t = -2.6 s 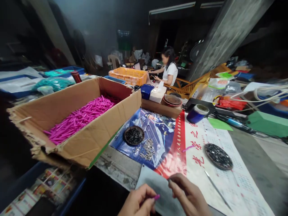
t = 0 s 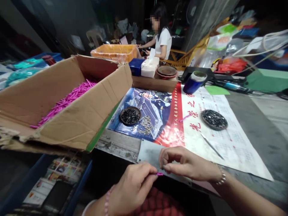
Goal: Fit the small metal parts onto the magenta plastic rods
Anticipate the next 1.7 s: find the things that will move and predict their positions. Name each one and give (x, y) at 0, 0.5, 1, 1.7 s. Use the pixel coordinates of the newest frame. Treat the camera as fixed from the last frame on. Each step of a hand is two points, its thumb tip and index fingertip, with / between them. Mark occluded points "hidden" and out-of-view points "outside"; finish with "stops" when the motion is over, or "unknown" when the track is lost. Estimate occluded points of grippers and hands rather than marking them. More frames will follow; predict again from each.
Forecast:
magenta plastic rod: (159, 174) (177, 204) (178, 207) (179, 211)
left hand: (154, 175)/(158, 180) (172, 204)/(175, 208) outside (178, 215)/(178, 212)
right hand: (162, 167)/(167, 169) (181, 200)/(186, 209) outside (181, 206)/outside

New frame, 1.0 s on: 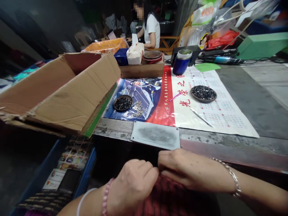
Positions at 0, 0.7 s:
left hand: (155, 172)/(155, 180) (157, 166)/(160, 166)
right hand: (163, 173)/(165, 179) (163, 163)/(170, 171)

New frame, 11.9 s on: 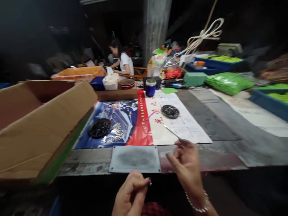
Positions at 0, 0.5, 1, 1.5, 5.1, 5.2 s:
magenta plastic rod: (149, 182) (147, 178) (145, 174) (142, 171) (151, 182) (150, 180)
left hand: (141, 183)/(145, 189) (125, 162)/(132, 163) (129, 161)/(135, 164) (140, 173)/(143, 175) (149, 192)/(152, 188) (149, 190)/(153, 186)
right hand: (167, 156)/(176, 144) (168, 160)/(166, 161) (168, 162)/(164, 162) (149, 173)/(146, 175) (153, 184)/(154, 182) (153, 181)/(154, 187)

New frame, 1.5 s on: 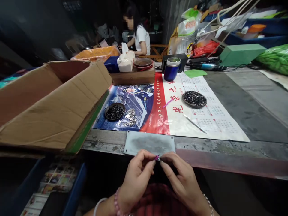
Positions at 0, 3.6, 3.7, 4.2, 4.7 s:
magenta plastic rod: (157, 158) (167, 172) (166, 170) (161, 161) (161, 164)
left hand: (154, 160)/(156, 161) (165, 182)/(167, 176) (165, 179)/(168, 175) (161, 167)/(164, 163) (158, 167)/(163, 168)
right hand: (164, 162)/(161, 163) (169, 174)/(171, 173) (169, 171)/(169, 177) (165, 161)/(164, 167) (162, 160)/(160, 167)

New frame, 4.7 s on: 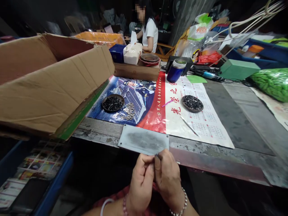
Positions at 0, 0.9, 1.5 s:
magenta plastic rod: (156, 160) (155, 165) (152, 171)
left hand: (153, 163)/(158, 164) (153, 169)/(159, 164) (147, 175)/(153, 172)
right hand: (158, 157)/(155, 163) (168, 155)/(161, 165) (156, 164)/(157, 173)

